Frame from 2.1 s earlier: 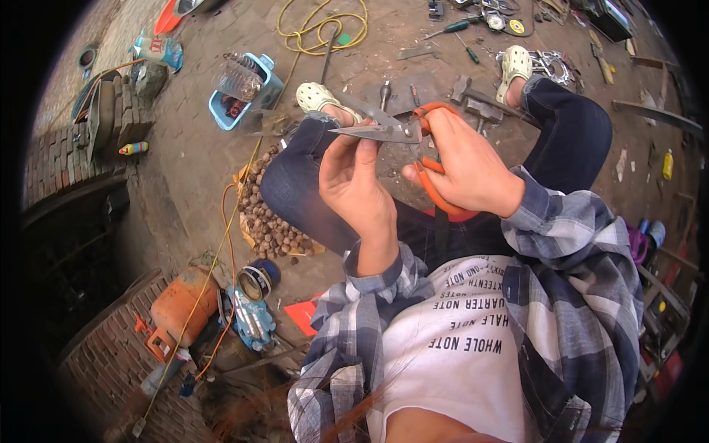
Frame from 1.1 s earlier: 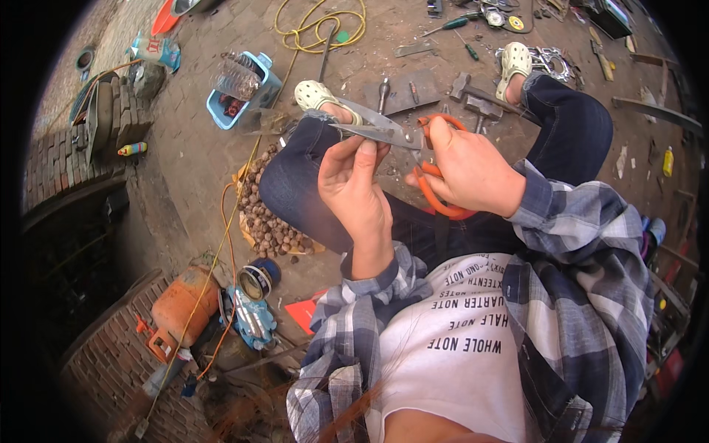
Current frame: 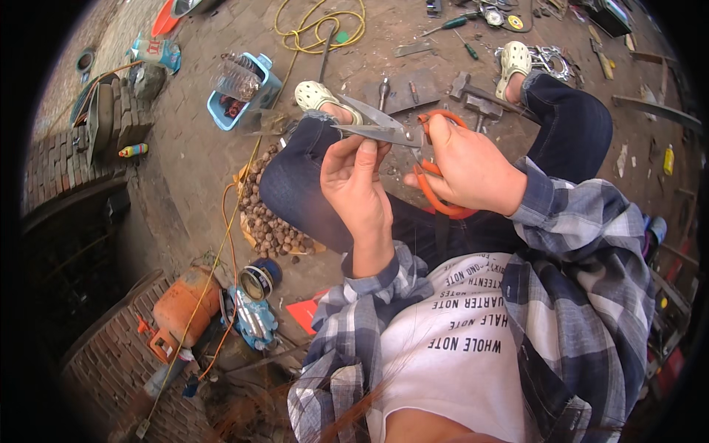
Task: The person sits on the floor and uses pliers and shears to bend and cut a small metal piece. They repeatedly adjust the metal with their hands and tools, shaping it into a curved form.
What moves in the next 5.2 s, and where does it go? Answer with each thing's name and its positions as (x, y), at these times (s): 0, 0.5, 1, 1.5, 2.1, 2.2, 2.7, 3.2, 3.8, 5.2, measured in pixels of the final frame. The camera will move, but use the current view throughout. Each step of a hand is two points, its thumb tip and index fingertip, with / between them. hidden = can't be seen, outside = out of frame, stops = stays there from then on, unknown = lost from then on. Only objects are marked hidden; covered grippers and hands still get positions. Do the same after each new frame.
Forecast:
left hand: (366, 145)/(360, 136) (367, 143)/(363, 131) (368, 138)/(367, 129) (359, 135)/(364, 123) (365, 137)/(364, 128) (364, 138)/(365, 130) (368, 139)/(367, 129) (368, 137)/(369, 131) (372, 138)/(372, 129) (374, 138)/(377, 134)
right hand: (414, 180)/(436, 135) (414, 184)/(435, 136) (418, 165)/(435, 134) (424, 166)/(443, 134) (417, 174)/(433, 124) (415, 175)/(433, 126) (416, 179)/(437, 140) (423, 174)/(440, 136) (416, 179)/(435, 135) (419, 170)/(436, 135)

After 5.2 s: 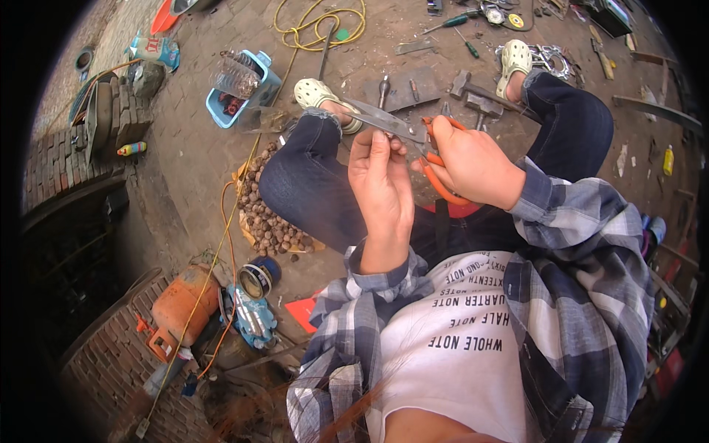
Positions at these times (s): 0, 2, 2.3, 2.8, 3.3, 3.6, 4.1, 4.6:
left hand: (378, 136)/(381, 133) (374, 137)/(372, 125) (372, 134)/(372, 125) (382, 135)/(374, 118) (386, 141)/(363, 126) (384, 140)/(359, 130) (385, 143)/(366, 132) (383, 147)/(371, 141)
right hand: (423, 169)/(439, 134) (417, 176)/(438, 138) (421, 172)/(442, 139) (421, 174)/(439, 128) (418, 177)/(438, 130) (416, 177)/(434, 129) (412, 183)/(433, 132) (414, 186)/(436, 141)

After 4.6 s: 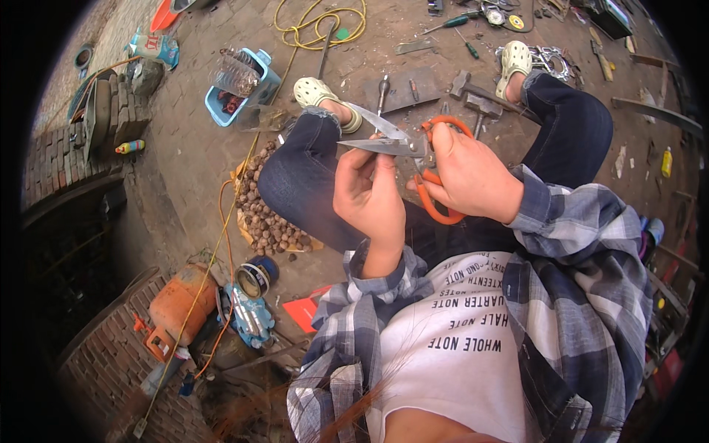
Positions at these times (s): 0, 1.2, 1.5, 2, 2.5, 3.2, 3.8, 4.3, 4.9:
orange-handled shears: (418, 147) (422, 137) (421, 132) (417, 136) stops
small copper-colored metal piece: (381, 136) (372, 131) (368, 130) (368, 129) (366, 129) (368, 131) (370, 132) (375, 128) (382, 129)
left hand: (386, 148)/(374, 142) (363, 143)/(358, 128) (361, 140)/(357, 125) (365, 137)/(356, 123) (360, 137)/(359, 125) (364, 138)/(360, 129) (365, 140)/(360, 133) (371, 133)/(367, 124) (378, 134)/(374, 125)
right hand: (416, 187)/(438, 142) (426, 173)/(438, 128) (423, 167)/(436, 120) (418, 173)/(434, 128) (412, 178)/(429, 135) (415, 166)/(430, 126) (411, 168)/(428, 130) (416, 163)/(433, 131) (419, 161)/(432, 131)

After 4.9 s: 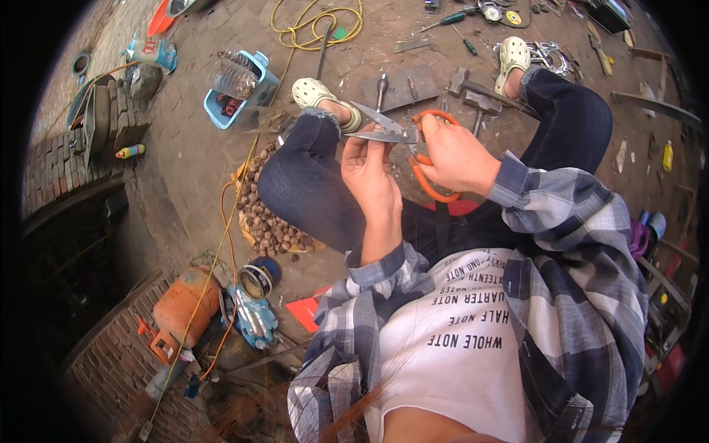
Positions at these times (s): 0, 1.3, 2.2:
orange-handled shears: (412, 135) (427, 139) (420, 105)
small copper-colored metal piece: (380, 128) (384, 123) (387, 108)
left hand: (376, 134)/(372, 125) (377, 130)/(369, 120) (382, 114)/(385, 107)
right hand: (417, 159)/(429, 129) (415, 161)/(432, 137) (422, 92)/(424, 88)

